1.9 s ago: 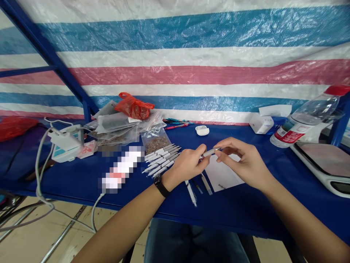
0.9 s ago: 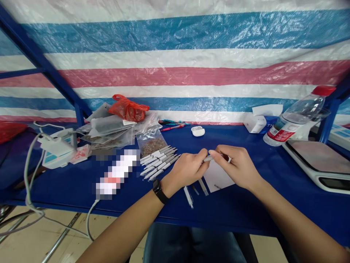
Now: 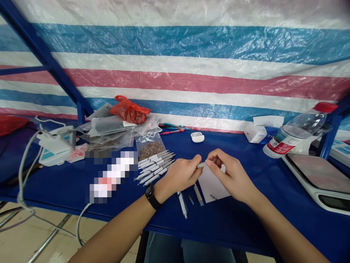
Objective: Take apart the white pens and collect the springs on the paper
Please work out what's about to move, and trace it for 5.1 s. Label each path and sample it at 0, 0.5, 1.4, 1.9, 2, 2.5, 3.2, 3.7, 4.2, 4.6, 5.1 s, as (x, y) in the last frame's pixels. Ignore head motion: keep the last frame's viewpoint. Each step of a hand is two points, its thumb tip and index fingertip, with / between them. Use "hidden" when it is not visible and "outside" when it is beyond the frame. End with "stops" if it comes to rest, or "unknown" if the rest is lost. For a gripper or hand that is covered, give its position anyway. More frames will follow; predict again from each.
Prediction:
white retractable pen: (201, 165) (202, 166) (203, 165) (173, 156) (167, 158) (152, 158) hidden hidden hidden hidden hidden
white pen upper body with clicker: (183, 205) (183, 205) (183, 205) (183, 205) (183, 205) (183, 205) (185, 200) (186, 196) (193, 186) (199, 177) (206, 167)
thin dark ink refill: (191, 199) (191, 199) (191, 199) (191, 199) (191, 199) (191, 199) (194, 185) (196, 176) (219, 154) (223, 156) (218, 159)
left hand: (198, 167)/(198, 168) (198, 168)/(198, 169) (199, 167)/(199, 166) (175, 159)/(175, 157) (169, 160)/(168, 159) (168, 166)/(164, 164) (178, 187)/(176, 187) (190, 184)/(187, 188) (206, 161)/(203, 159) (208, 161)/(203, 160) (214, 166)/(208, 164)
right hand: (206, 159)/(212, 169) (206, 159)/(213, 169) (202, 161)/(211, 172) (208, 182)/(216, 183) (211, 195)/(217, 194) (211, 193)/(211, 194) (212, 188)/(207, 186) (202, 175)/(204, 175) (217, 149)/(223, 150) (226, 149)/(232, 150) (222, 153)/(229, 154)

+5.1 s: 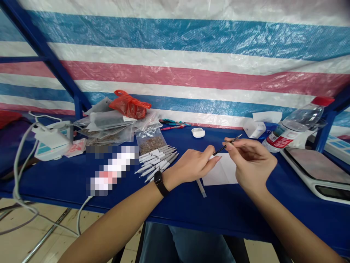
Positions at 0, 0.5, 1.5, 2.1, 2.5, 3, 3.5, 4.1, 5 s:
white pen upper body with clicker: (211, 157) (200, 150) hidden hidden hidden hidden hidden hidden hidden
grey pen front barrel with metal tip: (201, 188) (201, 188) (201, 188) (201, 188) (201, 188) (201, 188) (201, 188) (193, 186) (216, 149)
thin dark ink refill: (225, 146) (207, 140) (210, 145) (215, 153) (215, 155) (212, 154) (210, 145) (211, 146) (212, 151)
small metal spring: hidden hidden hidden (219, 150) (215, 152) (213, 146) (212, 142) stops
left hand: (217, 158)/(211, 157) (206, 149)/(203, 150) (209, 152)/(204, 156) (215, 157)/(206, 165) (215, 158)/(206, 166) (214, 157)/(209, 162) (209, 149)/(202, 157) (210, 150)/(202, 159) (212, 155)/(205, 163)
right hand: (226, 144)/(233, 145) (210, 152)/(216, 145) (205, 157)/(213, 157) (220, 142)/(228, 144) (216, 146)/(224, 147) (208, 152)/(218, 145) (205, 161)/(217, 171) (197, 192)/(204, 195) (219, 159)/(220, 161)

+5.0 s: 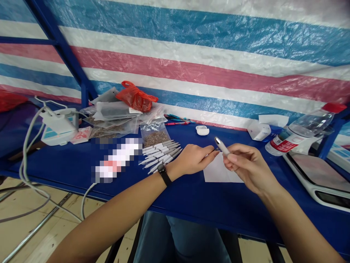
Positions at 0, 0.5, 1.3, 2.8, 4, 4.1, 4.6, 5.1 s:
grey pen front barrel with metal tip: (222, 147) (214, 145) (216, 142) (222, 150) (219, 149) (219, 150) (218, 153) (216, 152)
thin dark ink refill: (217, 149) (218, 142) (218, 140) (214, 143) hidden hidden hidden hidden
left hand: (216, 153)/(208, 160) (213, 149)/(208, 157) (215, 146)/(206, 157) (216, 147)/(203, 156) (215, 155)/(204, 159) (216, 156)/(204, 159) (212, 156)/(204, 160) (209, 153)/(203, 158)
right hand: (228, 155)/(226, 157) (217, 150)/(219, 150) (218, 149)/(221, 149) (218, 154)/(221, 154) (211, 154)/(210, 151) (211, 154)/(209, 152) (213, 150)/(217, 152) (217, 146)/(220, 157)

